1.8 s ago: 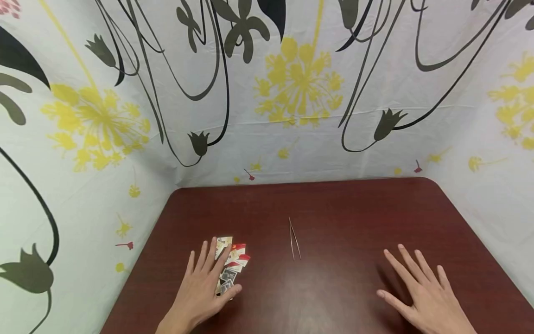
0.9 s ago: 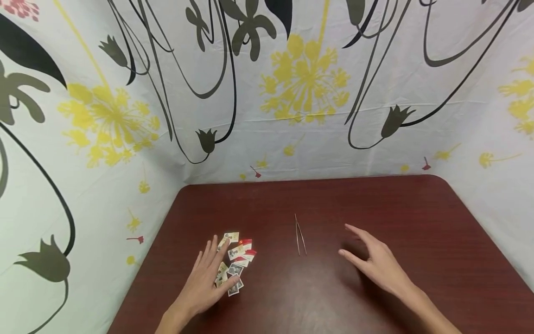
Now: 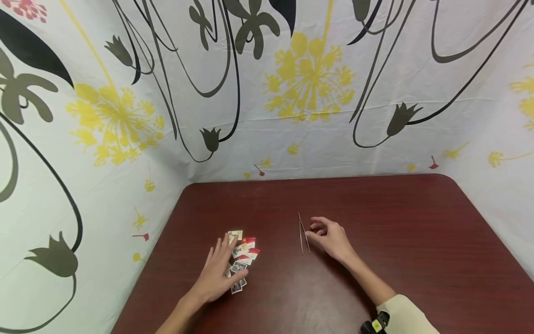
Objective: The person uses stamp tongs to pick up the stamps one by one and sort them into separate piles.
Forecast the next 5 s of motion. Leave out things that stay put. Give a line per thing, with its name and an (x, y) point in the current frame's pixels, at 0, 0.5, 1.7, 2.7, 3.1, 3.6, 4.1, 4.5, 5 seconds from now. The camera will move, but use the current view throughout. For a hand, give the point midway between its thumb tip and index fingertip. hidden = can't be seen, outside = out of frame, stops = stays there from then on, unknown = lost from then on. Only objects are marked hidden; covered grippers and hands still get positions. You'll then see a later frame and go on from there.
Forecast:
metal stamp tongs: (303, 233) (303, 233) (304, 232) (277, 230) (272, 230) stops
right hand: (314, 226) (306, 223) (305, 224) (285, 225) (279, 228) (275, 231) (275, 232) (276, 231) (279, 227)

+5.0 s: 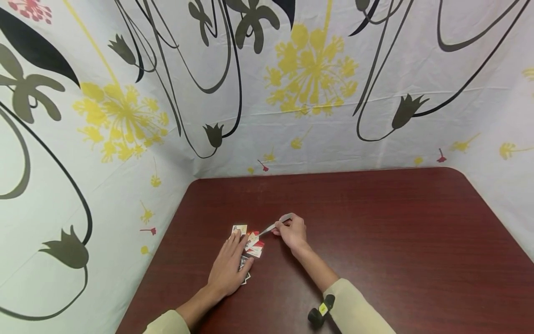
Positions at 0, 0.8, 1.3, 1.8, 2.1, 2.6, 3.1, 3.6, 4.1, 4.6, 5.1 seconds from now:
metal stamp tongs: (275, 225) (276, 224) (276, 225) (275, 223) (276, 223) (276, 224) (276, 224) (278, 221) (284, 215) (304, 211) (326, 212)
cream portrait stamp: (253, 239) (253, 240) (253, 240) (253, 239) (253, 238) (253, 239) (254, 239) (254, 236) (257, 229) (276, 223) (295, 224)
right hand: (282, 222) (283, 221) (284, 224) (283, 220) (284, 220) (284, 221) (284, 220) (286, 218) (292, 213) (313, 208) (336, 210)

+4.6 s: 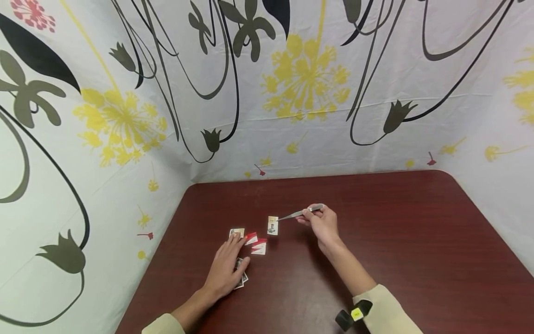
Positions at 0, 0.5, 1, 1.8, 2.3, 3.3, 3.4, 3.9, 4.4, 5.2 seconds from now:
metal stamp tongs: (300, 212) (322, 214) (346, 216) (359, 203) (356, 197) (357, 191) (356, 191) (345, 197) (350, 195) (354, 205)
cream portrait stamp: (273, 225) (291, 226) (315, 226) (332, 216) (331, 211) (329, 209) stops
right hand: (309, 210) (331, 212) (356, 214) (367, 200) (363, 193) (364, 188) (363, 187) (351, 195) (355, 194) (362, 202)

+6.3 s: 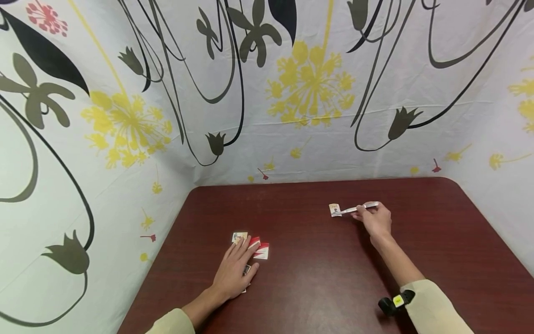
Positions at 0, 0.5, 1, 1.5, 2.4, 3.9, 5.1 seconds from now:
metal stamp tongs: (357, 209) (330, 209) (305, 214) (285, 217) (267, 222) (265, 223) (273, 221)
right hand: (364, 206) (340, 205) (314, 211) (295, 213) (275, 218) (273, 219) (281, 217)

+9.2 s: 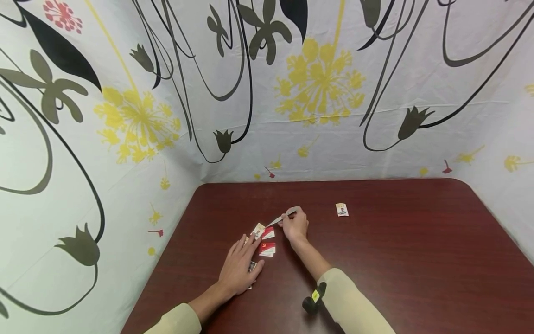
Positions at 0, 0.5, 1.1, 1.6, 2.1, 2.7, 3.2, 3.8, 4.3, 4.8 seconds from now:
metal stamp tongs: (281, 218) (281, 218) (279, 217) (280, 219) (279, 218) (279, 217) (282, 214) (308, 206) (351, 209) (384, 204)
cream portrait stamp: (258, 230) (258, 231) (257, 231) (257, 231) (256, 230) (256, 229) (260, 225) (282, 219) (324, 220) (354, 217)
right hand: (289, 214) (289, 214) (288, 213) (288, 216) (286, 215) (287, 215) (291, 211) (317, 203) (361, 204) (390, 201)

